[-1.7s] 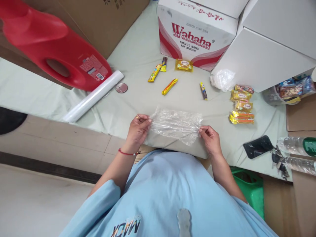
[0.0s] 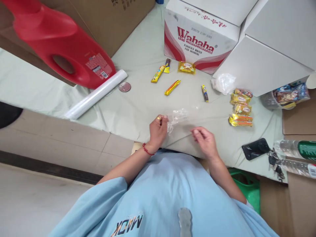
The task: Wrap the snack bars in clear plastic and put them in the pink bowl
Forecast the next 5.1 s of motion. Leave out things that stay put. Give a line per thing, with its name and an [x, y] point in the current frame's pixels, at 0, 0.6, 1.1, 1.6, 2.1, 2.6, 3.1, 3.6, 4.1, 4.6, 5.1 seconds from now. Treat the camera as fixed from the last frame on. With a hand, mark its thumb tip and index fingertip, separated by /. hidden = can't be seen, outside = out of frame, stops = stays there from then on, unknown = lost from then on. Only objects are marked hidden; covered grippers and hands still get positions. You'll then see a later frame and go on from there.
clear plastic wrap sheet: [178, 119] [178, 117] [182, 118] [181, 116] [182, 120] [182, 123] [185, 125] [175, 125] [179, 124] [176, 123] [176, 123]
yellow and orange snack bar: [172, 87] [172, 87] [172, 87] [172, 87] [172, 87] [172, 87] [172, 87] [172, 87] [172, 87] [153, 80] [194, 85]
yellow snack bar with blue print: [158, 74] [158, 74] [158, 74] [158, 74] [158, 74] [158, 74] [158, 74] [158, 74] [158, 74] [153, 76] [194, 77]
dark snack bar with yellow end: [167, 65] [167, 65] [167, 65] [167, 65] [167, 65] [167, 65] [167, 65] [167, 65] [167, 65] [166, 61] [179, 77]
left hand: [168, 116]/[168, 123] [158, 112]/[158, 117] [162, 123]/[168, 119] [160, 117]/[165, 116] [163, 119]/[165, 117] unknown
right hand: [195, 129]/[193, 129] [197, 125]/[198, 126] [203, 129]/[203, 130] [198, 123]/[198, 118] [178, 134]/[172, 134] [175, 143]/[166, 139] [166, 153]/[159, 149] [184, 132]/[182, 124] [182, 94]/[176, 93] [154, 69]/[155, 74] [189, 78]/[193, 80]

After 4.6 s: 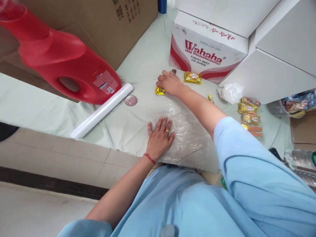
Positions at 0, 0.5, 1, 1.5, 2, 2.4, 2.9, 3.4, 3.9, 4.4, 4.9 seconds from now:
yellow and orange snack bar: [160, 92] [203, 96] [212, 100] [181, 133] [180, 133] [181, 133] [178, 135] [180, 136] [189, 137] [178, 133] [178, 134]
yellow snack bar with blue print: [160, 88] [202, 88] [214, 97] [184, 131] [184, 131] [188, 127] [179, 132] [181, 132] [189, 134] [178, 130] [179, 131]
dark blue and yellow snack bar: [211, 99] [211, 99] [214, 103] [183, 137] [183, 139] [183, 139] hidden hidden hidden hidden [179, 138]
dark snack bar with yellow end: [173, 72] [186, 87] stops
right hand: [162, 82]/[162, 85] [197, 89]/[201, 91] [212, 107]/[214, 103] [185, 140]/[185, 136] [184, 137]/[181, 129] [185, 132]/[186, 123] [180, 140]/[180, 130] [183, 141]/[184, 132] [194, 141]/[194, 135] [182, 138]/[182, 130] [180, 142]/[178, 129]

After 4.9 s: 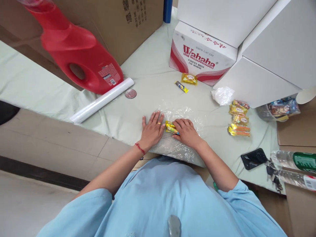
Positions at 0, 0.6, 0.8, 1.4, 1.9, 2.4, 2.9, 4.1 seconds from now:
clear plastic wrap sheet: [177, 131] [177, 131] [177, 129] [177, 125] [176, 124] [176, 124] [172, 128] [175, 127]
yellow and orange snack bar: [171, 128] [175, 133] [175, 133] [175, 133] [175, 133] [179, 134] hidden [175, 129]
yellow snack bar with blue print: [172, 126] [176, 130] [176, 130] [176, 130] [176, 130] [179, 130] hidden [175, 125]
left hand: [164, 125]/[164, 115] [149, 137]/[155, 127] [145, 149]/[154, 143] [159, 118]/[157, 120] [160, 136]/[165, 130] [176, 135]/[180, 129] [171, 132]/[176, 131] [179, 136]/[178, 127]
right hand: [172, 136]/[172, 123] [188, 162]/[184, 149] [189, 163]/[185, 155] [196, 135]/[194, 138] [202, 128]/[201, 125] [181, 115]/[184, 111] [176, 135]/[168, 129] [187, 133]/[181, 131]

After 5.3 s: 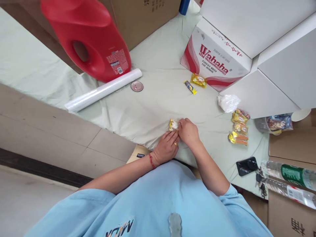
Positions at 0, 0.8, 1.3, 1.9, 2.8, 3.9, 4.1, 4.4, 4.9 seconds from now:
clear plastic wrap sheet: [175, 126] [171, 127] [225, 123] [223, 123] [228, 125] stops
yellow and orange snack bar: [173, 127] [171, 128] [226, 124] [222, 122] [226, 124] stops
yellow snack bar with blue print: [174, 124] [172, 125] [226, 122] [224, 123] [230, 125] stops
clear plastic wrap sheet: hidden hidden hidden hidden [240, 120] [187, 139] [188, 141] [191, 146] [189, 140]
left hand: [177, 143]/[183, 137] [168, 146]/[173, 145] [166, 140]/[170, 138] [165, 140]/[169, 138] [168, 139]/[171, 138] [190, 139]/[183, 136] [191, 147]/[184, 142] [188, 144]/[183, 142] [180, 136]/[175, 135]
right hand: [180, 123]/[179, 125] [173, 129]/[174, 127] [236, 121]/[232, 115] [232, 118]/[229, 116] [241, 122]/[240, 124] [188, 149]/[186, 148] [187, 150]/[186, 150] [197, 148]/[194, 148] [203, 144]/[201, 142]

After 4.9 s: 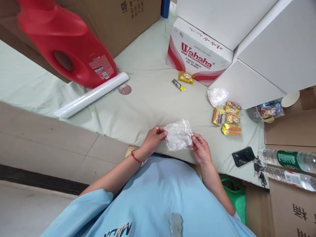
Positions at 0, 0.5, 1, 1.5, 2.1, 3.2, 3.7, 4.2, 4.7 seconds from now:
clear plastic wrap sheet: [178, 135] [173, 134] [179, 147] [184, 137] [175, 138] [182, 140] [186, 136] [183, 133] [177, 125]
left hand: [169, 132]/[165, 133] [162, 134]/[159, 133] [173, 137]/[171, 137] [176, 133]/[174, 133] [170, 140]/[168, 143] [161, 123]/[158, 126] [168, 116]/[167, 118] [163, 114]/[165, 112] [163, 123]/[166, 118]
right hand: [192, 137]/[191, 136] [190, 132]/[186, 132] [188, 137]/[185, 137] [192, 137]/[190, 137] [176, 135]/[177, 137] [208, 137]/[209, 136] [211, 138]/[211, 138] [201, 151]/[201, 149] [183, 150]/[182, 154]

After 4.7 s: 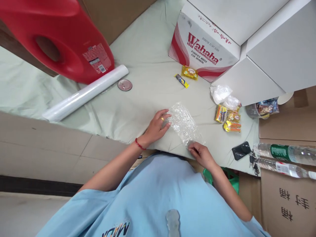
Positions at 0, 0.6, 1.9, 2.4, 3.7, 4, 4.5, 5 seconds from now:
dark snack bar with yellow end: [182, 81] [182, 81] [182, 81] [182, 81] [190, 70] [193, 70] [188, 115] [181, 121]
wide yellow snack packet: [190, 72] [190, 72] [190, 72] [190, 72] [187, 71] [190, 73] [182, 126] [179, 126]
left hand: [170, 123]/[172, 117] [187, 146]/[183, 143] [168, 110]/[167, 113] [167, 111]/[167, 107] [168, 121]/[170, 110] stops
right hand: [190, 149]/[189, 152] [187, 143]/[187, 144] [200, 118]/[197, 120] [204, 122]/[202, 125] [188, 75]/[190, 72] [190, 76]/[193, 73] [183, 120]/[189, 121] [183, 121]/[181, 116]

